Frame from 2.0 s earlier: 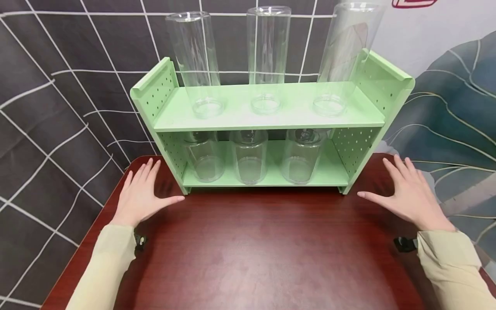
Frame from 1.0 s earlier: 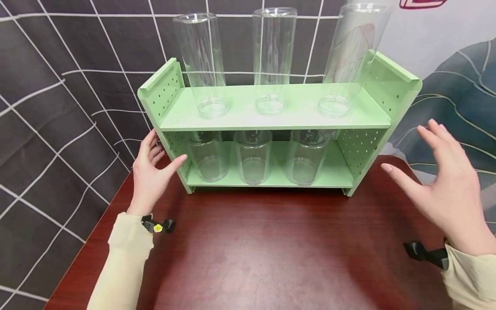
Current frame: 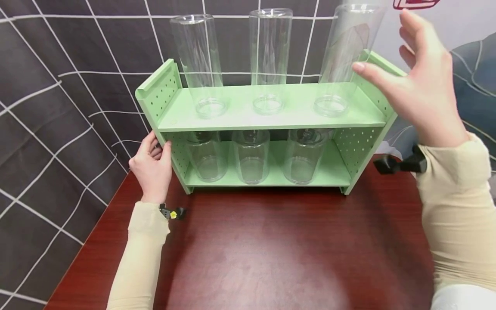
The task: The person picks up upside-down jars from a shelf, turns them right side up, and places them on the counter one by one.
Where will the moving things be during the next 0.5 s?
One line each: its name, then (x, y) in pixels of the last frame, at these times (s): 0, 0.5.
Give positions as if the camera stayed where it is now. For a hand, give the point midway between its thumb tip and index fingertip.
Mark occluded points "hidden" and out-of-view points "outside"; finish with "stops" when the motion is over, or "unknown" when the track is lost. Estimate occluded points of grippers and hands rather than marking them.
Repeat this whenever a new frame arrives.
right hand: (385, 39) (366, 14)

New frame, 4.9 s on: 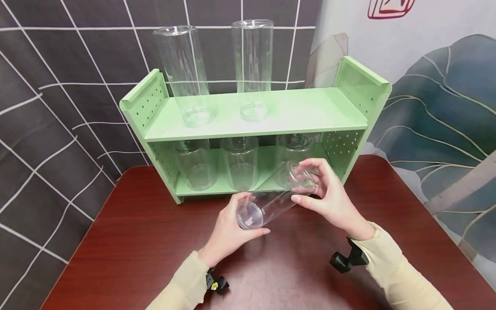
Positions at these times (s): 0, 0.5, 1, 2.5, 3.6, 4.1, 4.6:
clear plastic jar with lid: (275, 197) (268, 199) (264, 200) (202, 204) (138, 190) (140, 177) (145, 173)
left hand: (264, 214) (253, 211) (240, 205) (197, 200) (129, 184) (129, 166) (136, 160)
right hand: (301, 182) (306, 187) (306, 188) (360, 140) stops

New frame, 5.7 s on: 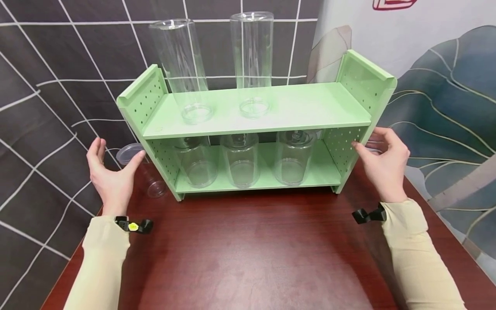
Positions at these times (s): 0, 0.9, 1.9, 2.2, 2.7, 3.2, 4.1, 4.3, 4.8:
clear plastic jar with lid: (253, 64) (253, 64) (253, 64) (253, 63) (256, 68) (261, 72) (260, 125) (255, 142) (249, 181)
left hand: (122, 145) (185, 132) (251, 83) (254, 85) (258, 89) (263, 96) (264, 147) (260, 162) (251, 195)

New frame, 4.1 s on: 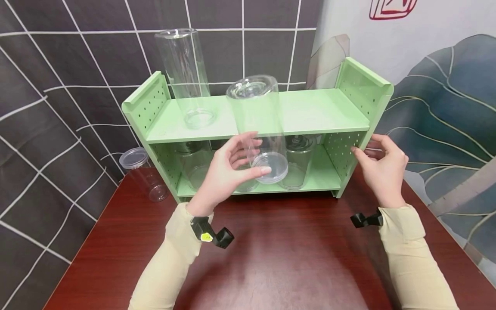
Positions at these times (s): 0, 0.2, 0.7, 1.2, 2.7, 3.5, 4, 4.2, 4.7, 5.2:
clear plastic jar with lid: (261, 129) (256, 146) (250, 184) (248, 191) (274, 219) (274, 214) (286, 208) (296, 203) (319, 192) (346, 182)
left hand: (265, 150) (261, 166) (252, 198) (247, 204) (275, 219) (231, 184) (181, 173) (163, 168) (157, 155) (160, 151)
right hand: (364, 140) (364, 140) (364, 140) (371, 138) (285, 219) (284, 220) (294, 213) (303, 210) (326, 200) (354, 192)

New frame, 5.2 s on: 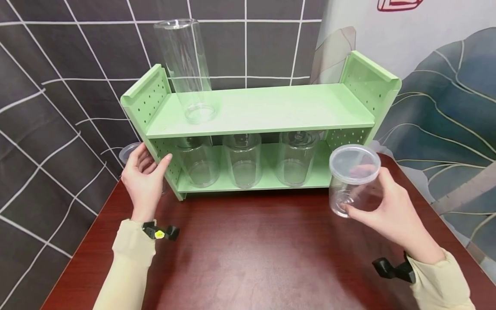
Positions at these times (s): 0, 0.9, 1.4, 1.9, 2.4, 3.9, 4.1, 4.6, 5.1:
clear plastic jar with lid: (350, 181) (394, 158) (379, 162) stops
right hand: (358, 191) (396, 164) (383, 164) (382, 164) (395, 154) (401, 126) (372, 133) (310, 158) (276, 137)

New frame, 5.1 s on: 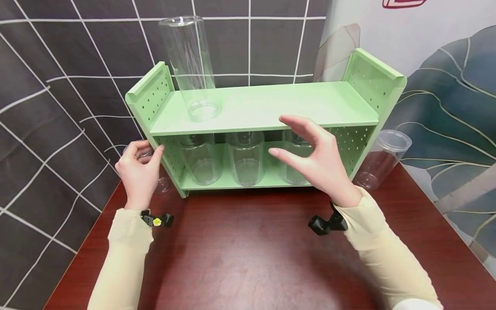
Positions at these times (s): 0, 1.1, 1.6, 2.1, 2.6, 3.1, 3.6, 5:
clear plastic jar with lid: (192, 68) (193, 69) (205, 62) (223, 52) (241, 61) (257, 89) (267, 136) (266, 202)
left hand: (158, 143) (159, 145) (159, 146) (160, 147) (160, 147) (159, 147) (160, 147) (258, 202)
right hand: (280, 134) (204, 86) (213, 82) (230, 80) (247, 89) (262, 118) (272, 158) (276, 201)

